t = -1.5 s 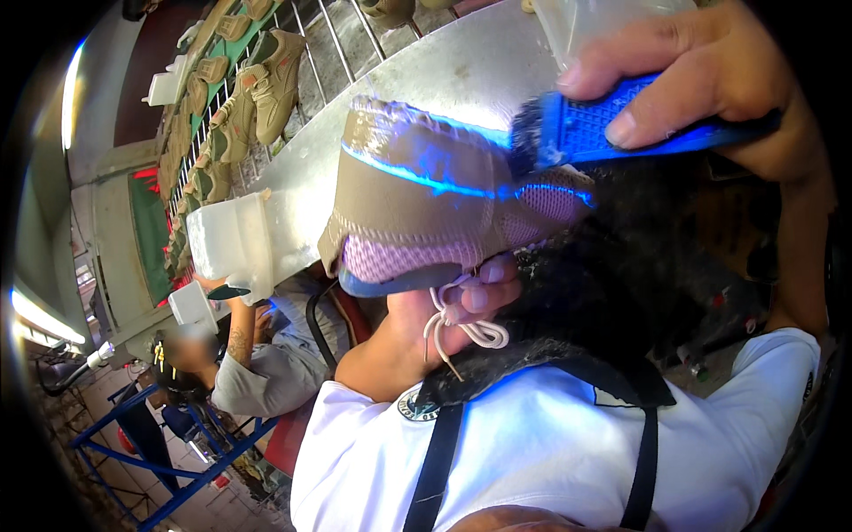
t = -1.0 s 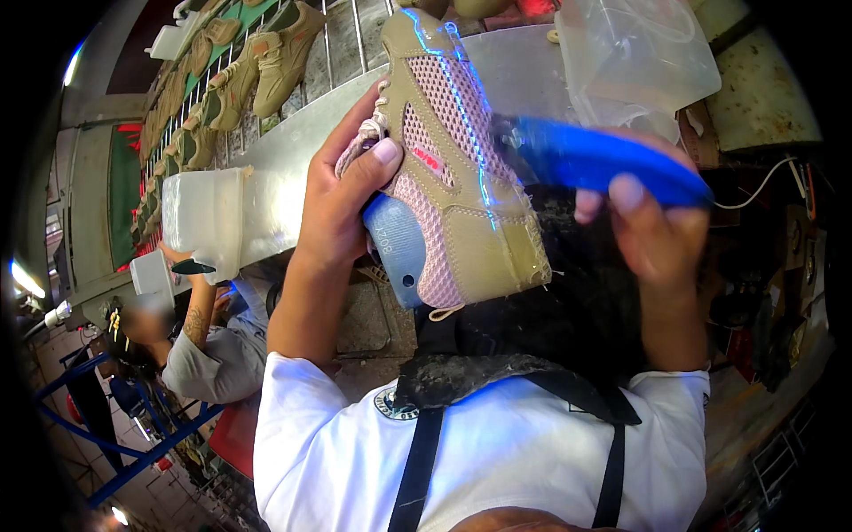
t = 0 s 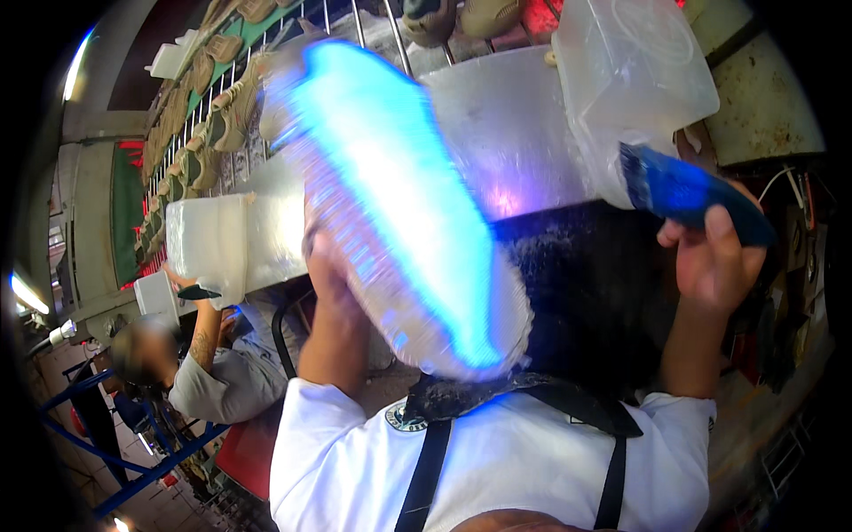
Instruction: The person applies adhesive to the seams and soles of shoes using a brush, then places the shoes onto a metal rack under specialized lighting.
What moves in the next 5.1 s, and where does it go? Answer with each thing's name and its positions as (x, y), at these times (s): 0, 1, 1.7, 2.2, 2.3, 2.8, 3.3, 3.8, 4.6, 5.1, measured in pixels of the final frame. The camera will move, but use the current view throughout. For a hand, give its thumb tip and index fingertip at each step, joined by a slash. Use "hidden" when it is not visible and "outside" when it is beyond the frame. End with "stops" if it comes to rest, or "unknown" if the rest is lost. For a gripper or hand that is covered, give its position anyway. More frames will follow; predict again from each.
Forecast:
beige sneaker with pink mesh: (399, 213) (374, 24) (400, 8) stops
blue-green adhesive brush: (692, 194) (708, 232) (678, 184) (675, 131) (681, 140) (667, 151) stops
gray hiking shoe with black sole: hidden hidden hidden hidden hidden (670, 388) (632, 361) (633, 370) (689, 352) (642, 346)
left hand: (371, 220)/(360, 133) (371, 12)/(399, 3) (288, 130)/(270, 98) outside/(564, 528) unknown
right hand: (718, 205)/(700, 170) (708, 263)/(724, 217) (679, 197)/(688, 155) (651, 143)/(692, 115) (665, 151)/(714, 132) (663, 313)/(672, 307) (638, 370)/(649, 372) (623, 372)/(628, 374) (672, 372)/(709, 343) (654, 332)/(683, 295)

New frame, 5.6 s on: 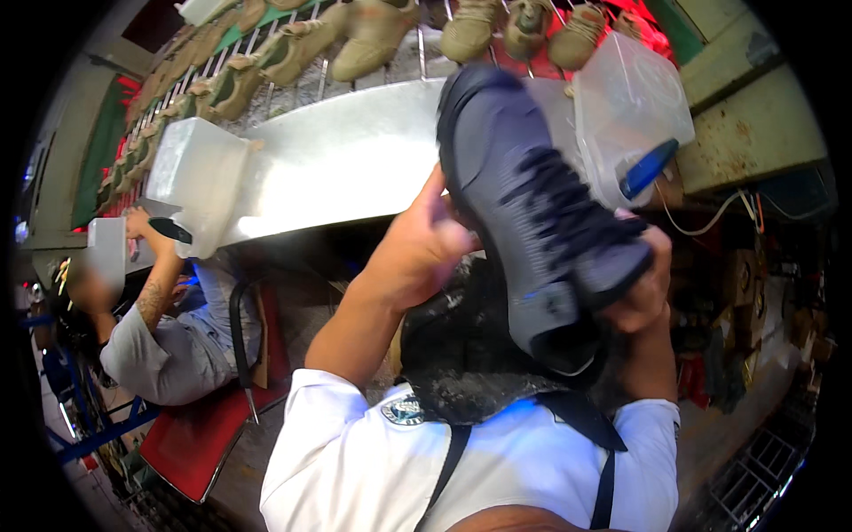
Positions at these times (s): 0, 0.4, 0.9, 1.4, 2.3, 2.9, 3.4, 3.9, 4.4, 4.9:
gray hiking shoe with black sole: (535, 219) (469, 168) (480, 160) (511, 168) (510, 137) (519, 153) (509, 160) (525, 133) (529, 128) (526, 126)
left hand: (459, 223)/(488, 158) (401, 155)/(445, 140) (381, 148)/(422, 126) (381, 131)/(419, 120) (375, 114)/(414, 108) (494, 130)/(462, 108) (460, 125)/(455, 104) (416, 88)/(423, 100) (425, 91)/(461, 98) (420, 92)/(450, 100)
right hand: (588, 279)/(587, 258) (536, 300)/(538, 277) (574, 244)/(550, 201) (571, 236)/(545, 195) (577, 215)/(551, 179) (560, 231)/(522, 220) (588, 260)/(554, 210) (546, 178)/(523, 161) (583, 155)/(513, 150) (588, 171)/(527, 155)

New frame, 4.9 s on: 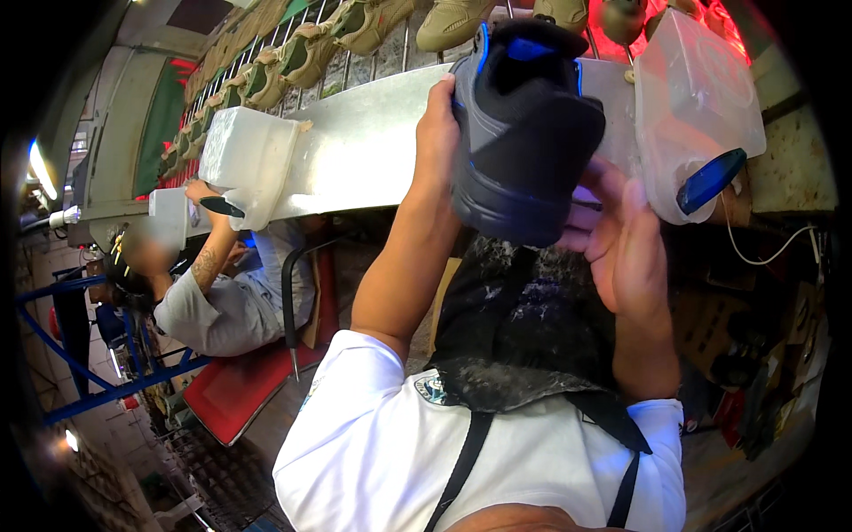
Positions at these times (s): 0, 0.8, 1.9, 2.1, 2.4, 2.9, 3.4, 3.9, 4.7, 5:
gray hiking shoe with black sole: (523, 133) (564, 154) (551, 162) (556, 161) (553, 163) (563, 166) (523, 190) (525, 184) (538, 203) (548, 178)
left hand: (457, 78)/(494, 86) (436, 88)/(438, 86) (411, 101)/(428, 91) (420, 108)/(423, 85) (412, 133)/(409, 88) (436, 155)/(416, 88) (446, 174)/(451, 90) (475, 168)/(449, 85) (435, 188)/(430, 112) (452, 185)/(459, 126)
right hand: (631, 182)/(570, 154) (661, 222)/(610, 171) (648, 226)/(607, 179) (646, 252)/(616, 192) (642, 278)/(625, 199) (642, 293)/(631, 211) (616, 267)/(631, 253) (592, 279)/(637, 224) (623, 263)/(653, 253) (622, 231)/(686, 242)

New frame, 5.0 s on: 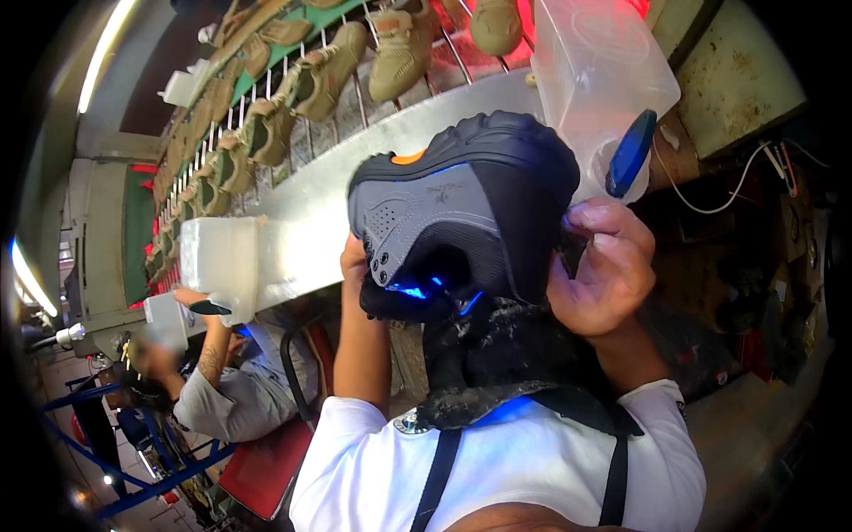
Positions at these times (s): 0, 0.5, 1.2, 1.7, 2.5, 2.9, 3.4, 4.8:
gray hiking shoe with black sole: (459, 219) (436, 179) (449, 246) (470, 260) (488, 246) (479, 254) (475, 253) hidden
left hand: (385, 249)/(383, 189) (358, 238)/(328, 186) (380, 257)/(331, 183) (393, 234)/(376, 187) (422, 237)/(384, 197) (395, 224)/(385, 196) (378, 203)/(392, 196) (557, 293)/(559, 261)
right hand: (538, 247)/(596, 238) (545, 225)/(591, 151) (561, 337)/(605, 278) (563, 396)/(611, 299) (623, 310)/(612, 259) (607, 337)/(609, 265) (592, 275)/(583, 243) (644, 377)/(648, 383)

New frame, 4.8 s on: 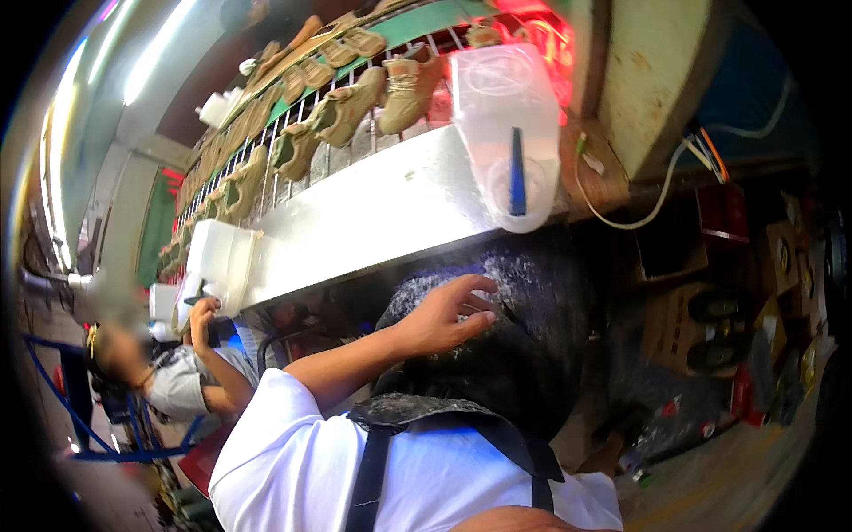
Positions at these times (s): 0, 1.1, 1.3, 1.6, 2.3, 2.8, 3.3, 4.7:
blue-green adhesive brush: (516, 172) (522, 186) (539, 180) (542, 193) (541, 188) (569, 202) (437, 210) (440, 200)
beige sneaker with pink mesh: (296, 146) (310, 138) (281, 138) (319, 194) (332, 184) (347, 261) (392, 282) (396, 284)
left hand: (487, 316)/(494, 289) (321, 137)/(307, 135) (293, 130)/(278, 125) (351, 216)/(316, 182) (363, 218)/(345, 171) (305, 202)/(358, 187) (392, 281)/(354, 263) (392, 287)/(363, 278)
right hand: (623, 432)/(628, 439) (552, 217)/(532, 178) (552, 191)/(565, 183) (546, 194)/(559, 191) (546, 188)/(552, 190) (596, 198)/(595, 202) (468, 226)/(450, 217) (449, 221)/(450, 204)

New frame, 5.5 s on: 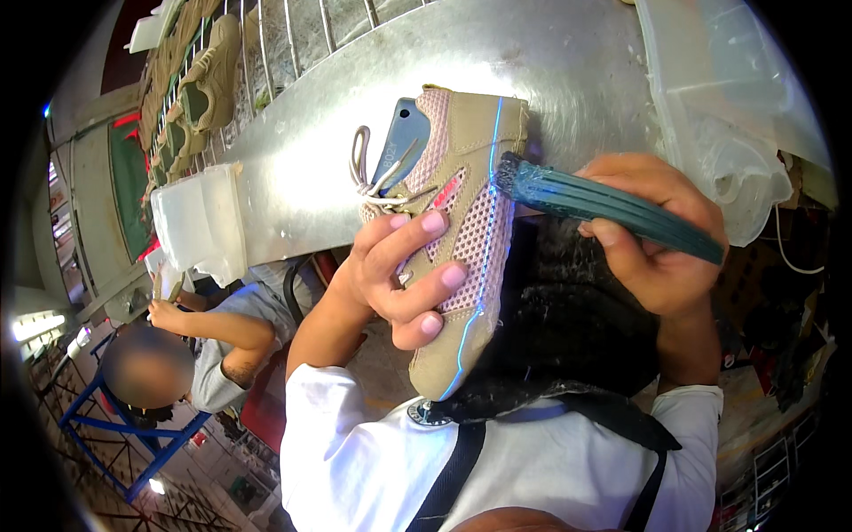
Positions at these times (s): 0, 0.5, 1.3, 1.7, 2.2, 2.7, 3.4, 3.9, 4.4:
blue-green adhesive brush: (607, 206) (600, 284) (600, 387) (618, 382) (595, 457) (646, 443) (743, 507) hidden (770, 311)
beige sneaker with pink mesh: (463, 237) (462, 240) (469, 264) (481, 284) (495, 292) (519, 299) (600, 196) (555, 102) (479, 52)
left hand: (465, 267)/(437, 316) (469, 264)/(444, 313) (460, 265)/(468, 302) (465, 255)/(468, 284) (477, 243)/(478, 247) (484, 227)/(507, 200) (546, 210)/(603, 66) (485, 202)/(535, 20) (449, 201)/outside
right hand: (596, 217)/(608, 193) (595, 299)/(594, 273) (598, 406)/(604, 356) (613, 387)/(621, 356) (592, 455)/(600, 431) (651, 453)/(662, 420) unknown

